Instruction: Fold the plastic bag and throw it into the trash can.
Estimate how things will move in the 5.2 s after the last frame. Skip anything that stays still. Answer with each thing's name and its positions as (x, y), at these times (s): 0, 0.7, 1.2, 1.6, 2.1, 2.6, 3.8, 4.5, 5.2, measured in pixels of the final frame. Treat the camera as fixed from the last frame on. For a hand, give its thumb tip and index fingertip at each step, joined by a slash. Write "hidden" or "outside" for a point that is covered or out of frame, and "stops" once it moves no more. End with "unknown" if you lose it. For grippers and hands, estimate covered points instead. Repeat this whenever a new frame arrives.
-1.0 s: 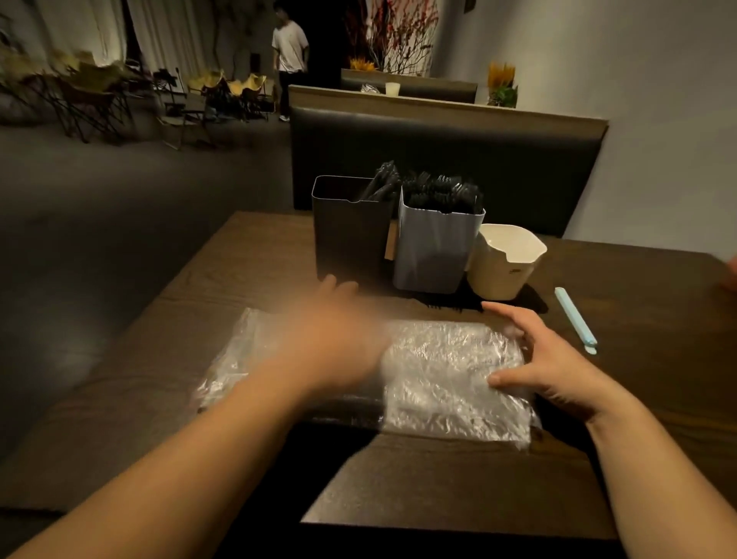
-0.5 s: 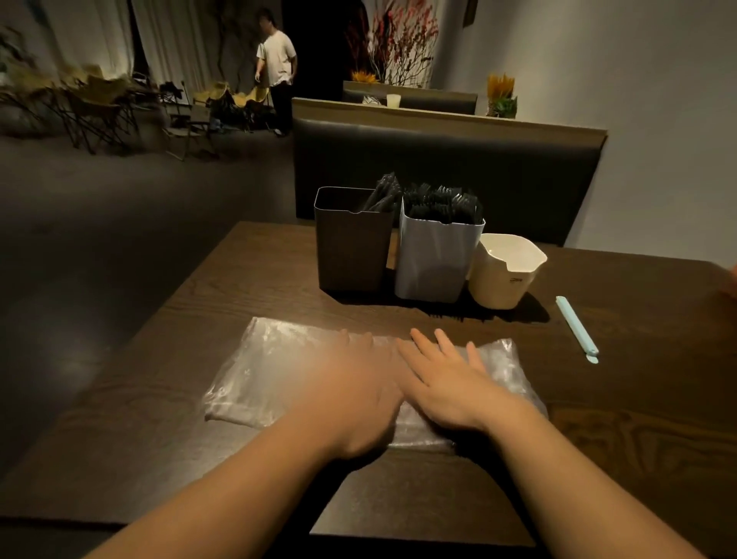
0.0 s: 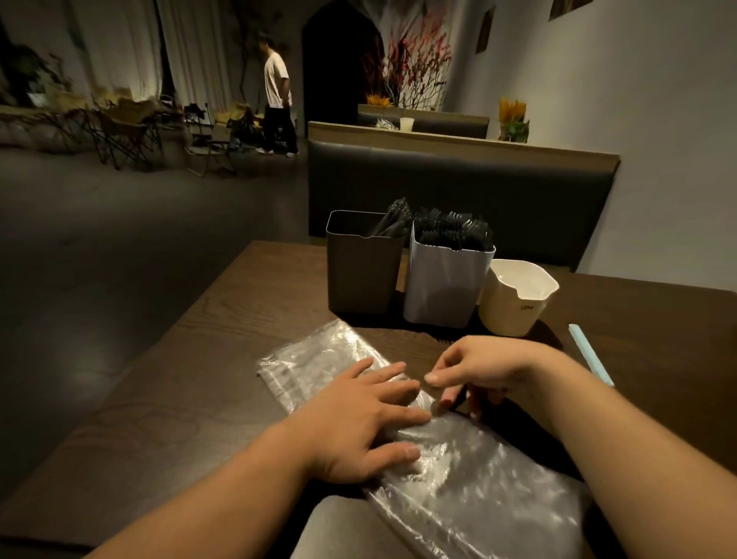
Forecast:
clear plastic bag: (420, 449) (409, 448) (459, 367) (434, 349) (439, 338) (437, 339) (434, 347) (433, 332) (424, 336)
left hand: (418, 443)/(434, 405) (358, 355)/(357, 349) (421, 338)/(426, 340) (403, 334)/(405, 342) (397, 331)/(407, 307) (394, 324)/(409, 302) (417, 338)/(424, 334) (394, 320)/(408, 312) (363, 339)/(389, 343)
right hand: (422, 379)/(434, 389) (398, 396)/(400, 399) (467, 305)/(478, 291) (462, 333)/(458, 331) (470, 338)/(464, 327) (469, 339)/(467, 333) (452, 341)/(448, 328) (470, 318)/(461, 298) (457, 327)/(447, 321)

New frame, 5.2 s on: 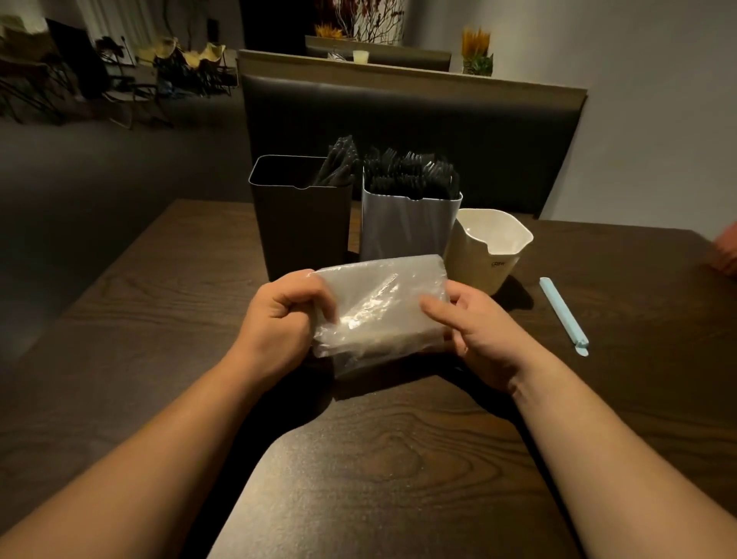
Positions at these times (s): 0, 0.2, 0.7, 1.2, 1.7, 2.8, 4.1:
clear plastic bag: (380, 309) (383, 305) (392, 355) (400, 357) (382, 368) (193, 339) outside
light blue sealing clip: (564, 315) (564, 315) (564, 315) (569, 312) (435, 286) (184, 325) outside
left hand: (304, 319)/(336, 322) (301, 317)/(327, 322) (435, 335)/(434, 302) (447, 360)/(441, 314) (421, 390)/(432, 336) (161, 348)/(159, 359) outside
right hand: (419, 294)/(407, 287) (428, 302)/(423, 285) (427, 333)/(428, 333) (549, 313)/(583, 307) (448, 314)/(449, 295) (223, 330)/(224, 318) outside

